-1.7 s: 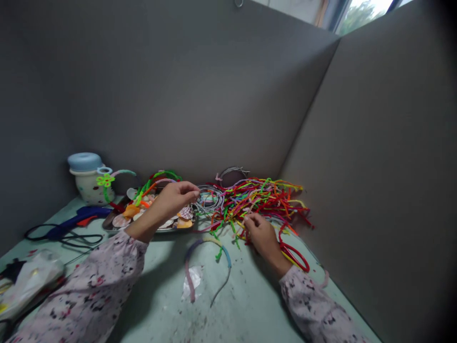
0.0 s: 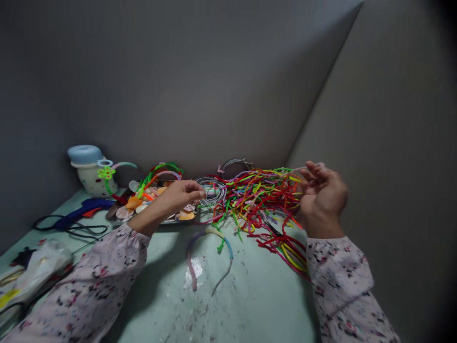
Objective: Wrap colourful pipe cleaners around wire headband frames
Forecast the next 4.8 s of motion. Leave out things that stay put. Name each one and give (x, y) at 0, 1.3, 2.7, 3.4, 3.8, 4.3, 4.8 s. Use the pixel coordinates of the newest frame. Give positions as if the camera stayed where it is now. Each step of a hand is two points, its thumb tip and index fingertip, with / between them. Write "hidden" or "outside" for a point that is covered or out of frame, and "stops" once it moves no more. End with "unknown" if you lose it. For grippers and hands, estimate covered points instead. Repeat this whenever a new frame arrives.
light pink pipe cleaner: (280, 172) (245, 197) (240, 210) (236, 202) (240, 175) (275, 245) (276, 242)
left hand: (206, 195)/(204, 196) (225, 207)/(229, 211) (211, 205)/(206, 210) (205, 196)/(202, 200) (215, 195)/(214, 197) (235, 245)/(235, 253) (237, 250)/(233, 261)
right hand: (320, 169)/(319, 169) (220, 217)/(218, 222) (281, 180)/(281, 175) (274, 169)/(274, 169) (279, 200)/(272, 203) (236, 243)/(233, 245) (239, 237)/(237, 244)

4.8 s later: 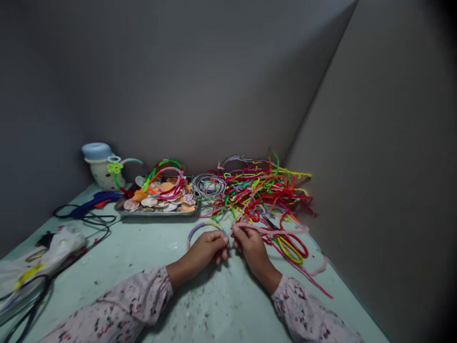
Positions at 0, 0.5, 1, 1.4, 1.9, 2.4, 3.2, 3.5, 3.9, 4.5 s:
light pink pipe cleaner: (268, 232) (258, 212) (260, 215) (252, 207) (253, 211) (249, 203) (251, 204) (253, 206) (254, 208) (247, 207)
left hand: (231, 238)/(228, 249) (230, 246)/(226, 255) (229, 244)/(231, 247) (229, 243)/(229, 248) (226, 241)/(229, 244) (226, 243)/(230, 249) (228, 241)/(227, 252) (228, 239)/(226, 252) (227, 238)/(225, 254) (224, 229)/(232, 242)

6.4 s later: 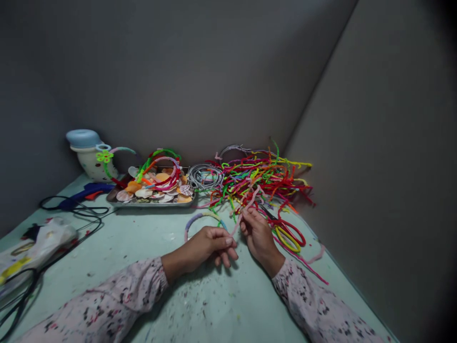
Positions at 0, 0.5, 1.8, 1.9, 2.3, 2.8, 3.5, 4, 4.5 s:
light pink pipe cleaner: (247, 207) (245, 206) (245, 206) (245, 205) (244, 205) (240, 205) (241, 210) (236, 214) (237, 219)
left hand: (235, 240)/(235, 248) (232, 232)/(234, 239) (235, 241)/(232, 243) (234, 241)/(232, 243) (235, 239)/(231, 244) (233, 232)/(231, 240) (234, 232)/(233, 240) stops
right hand: (243, 211)/(245, 216) (241, 211)/(242, 217) (240, 213)/(241, 219) (240, 213)/(241, 219) (238, 214)/(237, 221) (232, 220)/(230, 224) (238, 214)/(238, 219) (234, 218)/(231, 223) (239, 214)/(239, 220)

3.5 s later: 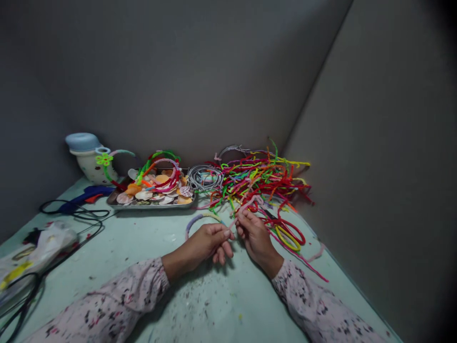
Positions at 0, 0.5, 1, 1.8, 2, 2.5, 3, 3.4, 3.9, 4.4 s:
light pink pipe cleaner: (241, 210) (236, 213) (237, 219) (230, 225) (231, 226) (221, 239) (222, 238) (221, 241) (220, 242) (220, 245)
right hand: (238, 214)/(238, 218) (234, 218)/(231, 223) (239, 214)/(239, 220) (237, 214)/(235, 220) (237, 215)/(238, 222) (234, 217)/(233, 218) (244, 208)/(240, 216) (248, 207)/(246, 210) (252, 204)/(251, 207) (253, 203)/(250, 206)

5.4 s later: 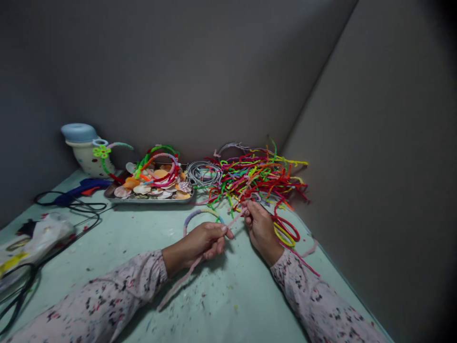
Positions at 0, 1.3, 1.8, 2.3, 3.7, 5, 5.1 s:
light pink pipe cleaner: (207, 250) (206, 249) (213, 267) (265, 266) (285, 248) (281, 245) (279, 242)
left hand: (228, 227)/(231, 237) (226, 224)/(230, 233) (231, 230)/(235, 241) (224, 217)/(224, 218) (222, 218)/(221, 218) stops
right hand: (248, 201)/(244, 204) (246, 204)/(245, 209) (244, 204)/(242, 208) (232, 216)/(232, 214) (226, 218)/(225, 217) (229, 215)/(227, 216) (230, 215)/(227, 217)

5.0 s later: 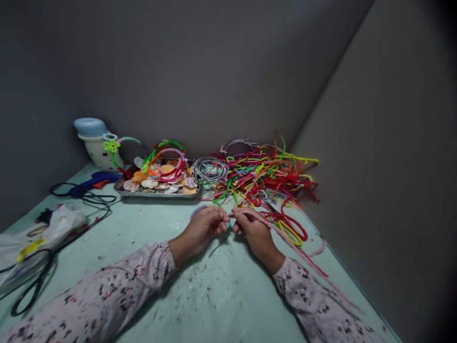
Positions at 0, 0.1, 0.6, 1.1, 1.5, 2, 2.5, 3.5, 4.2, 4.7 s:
light pink pipe cleaner: (289, 244) (287, 240) (280, 220) (275, 212) (275, 214) (271, 211) (268, 206) (268, 192) (278, 190) (258, 194)
left hand: (226, 214)/(226, 215) (225, 213)/(226, 215) (232, 219)/(235, 228) (231, 217)/(229, 224) (228, 214)/(232, 224) (236, 221)/(233, 230) (233, 217)/(236, 226) (238, 225)/(236, 235) (239, 227)/(233, 227) (239, 225)/(239, 232)
right hand: (235, 211)/(233, 212) (236, 211)/(233, 213) (236, 210)/(233, 214) (238, 209)/(234, 213) (238, 209)/(233, 212) (238, 209)/(233, 213) (238, 209)/(234, 217) (244, 204)/(240, 212) (235, 209)/(233, 218) (240, 208)/(235, 214)

